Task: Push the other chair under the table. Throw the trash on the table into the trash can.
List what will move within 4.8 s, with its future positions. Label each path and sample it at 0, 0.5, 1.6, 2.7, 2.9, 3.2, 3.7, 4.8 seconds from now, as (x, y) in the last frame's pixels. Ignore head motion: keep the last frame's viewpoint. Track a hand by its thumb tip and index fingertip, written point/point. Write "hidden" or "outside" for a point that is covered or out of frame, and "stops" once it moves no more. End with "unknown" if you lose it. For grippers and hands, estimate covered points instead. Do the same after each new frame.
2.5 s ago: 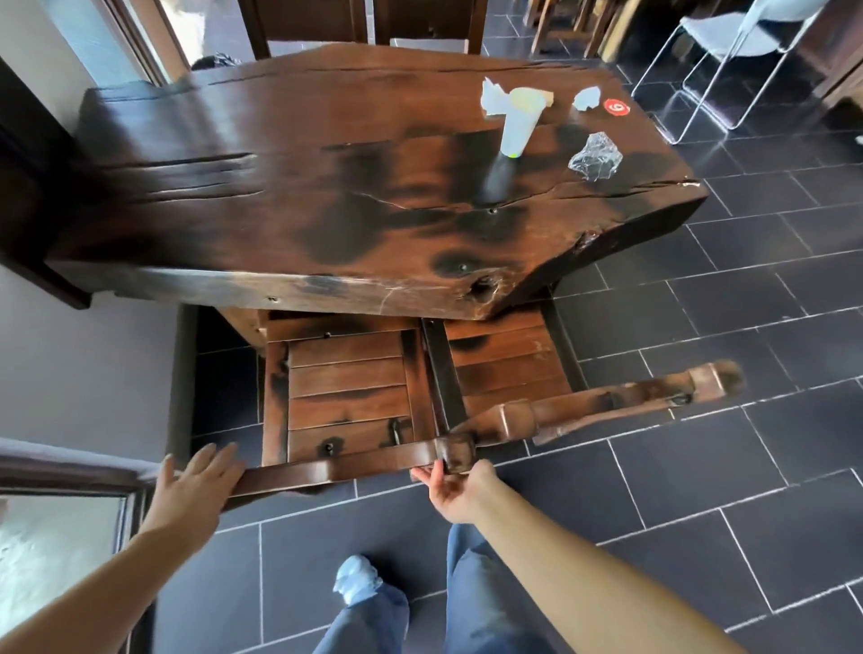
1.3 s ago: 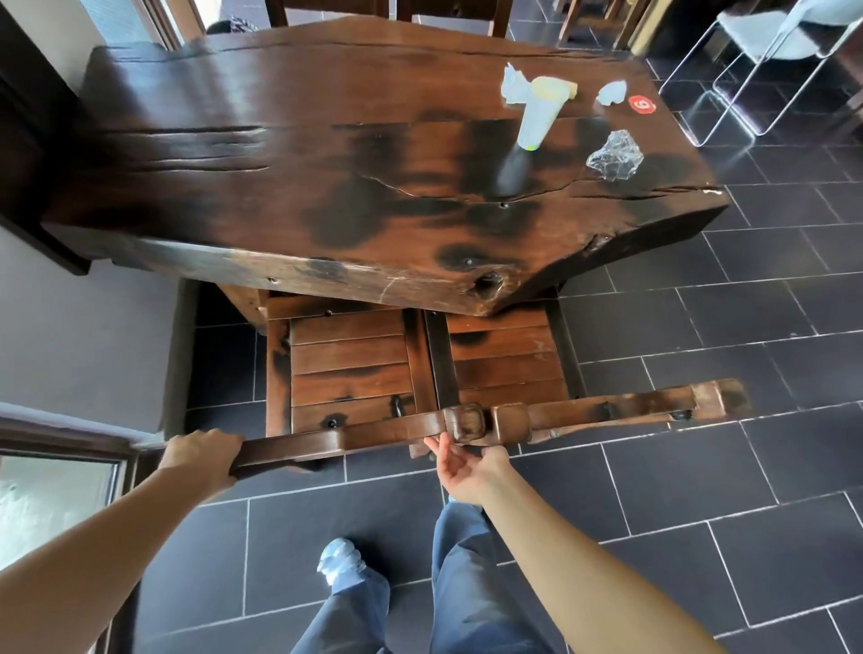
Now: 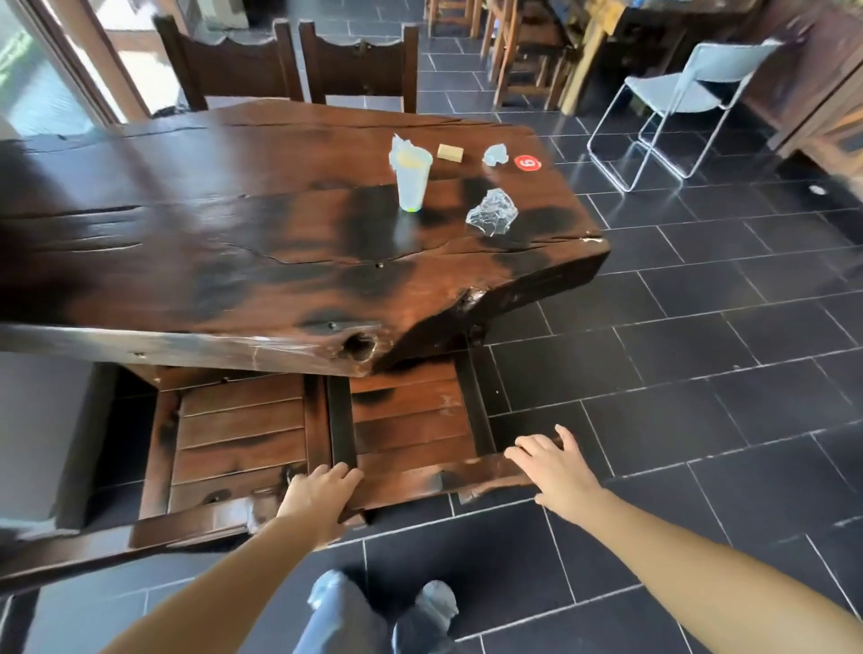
wooden chair with dark seat frame: (415, 438) (415, 431) (453, 404) stops
crumpled clear plastic wrapper: (492, 213) (492, 213) (492, 213) (492, 213) (492, 213) (492, 213) (491, 205) (547, 114)
small white tissue wad: (495, 155) (495, 155) (495, 155) (495, 155) (495, 155) (495, 155) (497, 159) (533, 118)
left hand: (350, 520)/(360, 472) (350, 501)/(363, 452) (589, 249)/(558, 212) (558, 138)/(531, 119) (546, 135)/(517, 122) (552, 144)/(523, 140) (503, 190)/(480, 206) (543, 111)/(544, 108)
right hand: (535, 489)/(507, 445) (576, 494)/(525, 451) (608, 268)/(605, 231) (584, 144)/(573, 121) (571, 129)/(556, 111) (552, 129)/(533, 116) (506, 153)/(486, 149) (537, 113)/(539, 114)

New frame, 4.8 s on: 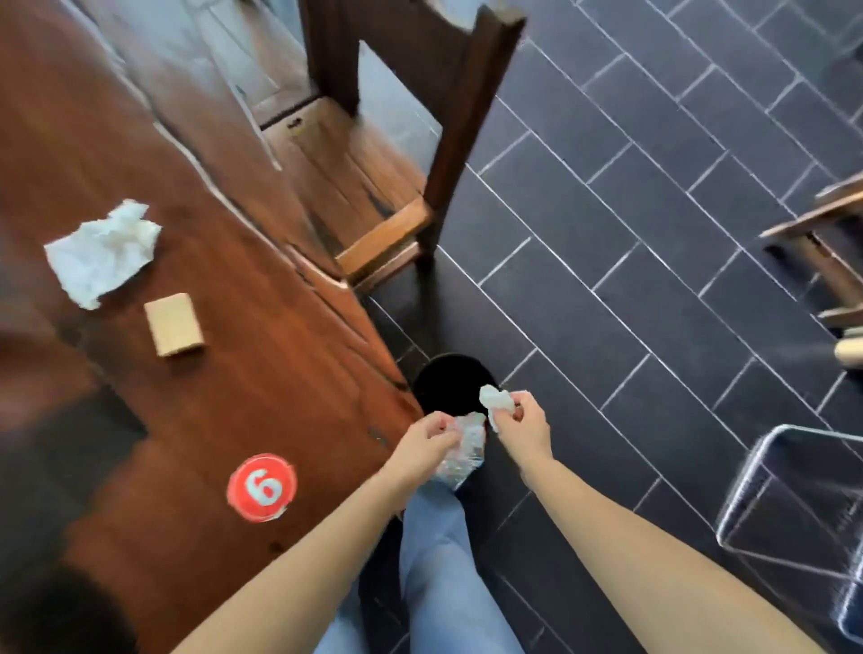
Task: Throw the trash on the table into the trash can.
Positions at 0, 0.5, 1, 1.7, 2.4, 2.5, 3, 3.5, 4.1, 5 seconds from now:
crumpled clear plastic wrapper: (461, 450) (466, 423) (444, 404) hidden hidden hidden hidden hidden hidden hidden
small white tissue wad: (496, 402) (495, 418) (466, 403) hidden hidden hidden hidden hidden hidden hidden
small tan box: (174, 325) (174, 325) (174, 325) (174, 325) (174, 325) (174, 325) (148, 370) (127, 386) (276, 359) (464, 414)
large crumpled white napkin: (102, 253) (102, 253) (102, 253) (102, 253) (102, 253) (102, 253) (102, 253) (100, 255) (298, 358) (492, 410)
left hand: (457, 439)/(459, 439) (461, 418)/(459, 422) (446, 394)/(428, 401) (498, 334)/(468, 301) (161, 361)/(87, 324) (179, 346)/(116, 307) (148, 386)/(129, 372) (138, 396)/(94, 381) (267, 367)/(258, 344) (469, 404)/(460, 410)
right hand: (493, 411)/(498, 413) (501, 419)/(501, 417) (484, 415)/(487, 397) (510, 353)/(531, 310) (174, 333)/(160, 268) (150, 305)/(134, 256) (145, 304)/(133, 272) (112, 280)/(84, 234) (302, 366)/(305, 350) (502, 418)/(506, 414)

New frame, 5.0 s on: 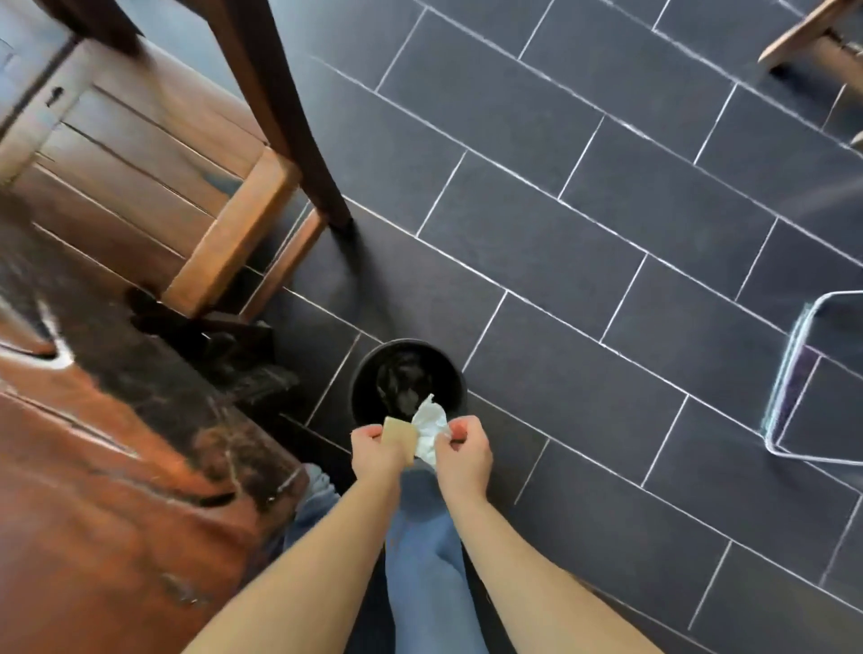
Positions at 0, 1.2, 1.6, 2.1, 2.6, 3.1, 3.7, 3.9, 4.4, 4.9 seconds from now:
white paper cup: outside outside outside outside outside outside outside (160, 439) (414, 426) (418, 413)
left hand: (396, 429)/(390, 437) (331, 341)/(284, 270) outside outside outside outside outside outside (404, 457)/(378, 398) (410, 418)/(390, 397)
right hand: (445, 437)/(445, 435) (373, 313)/(389, 250) outside outside outside outside outside/(30, 441) (233, 460)/(255, 427) (453, 428)/(458, 425) (443, 410)/(442, 407)

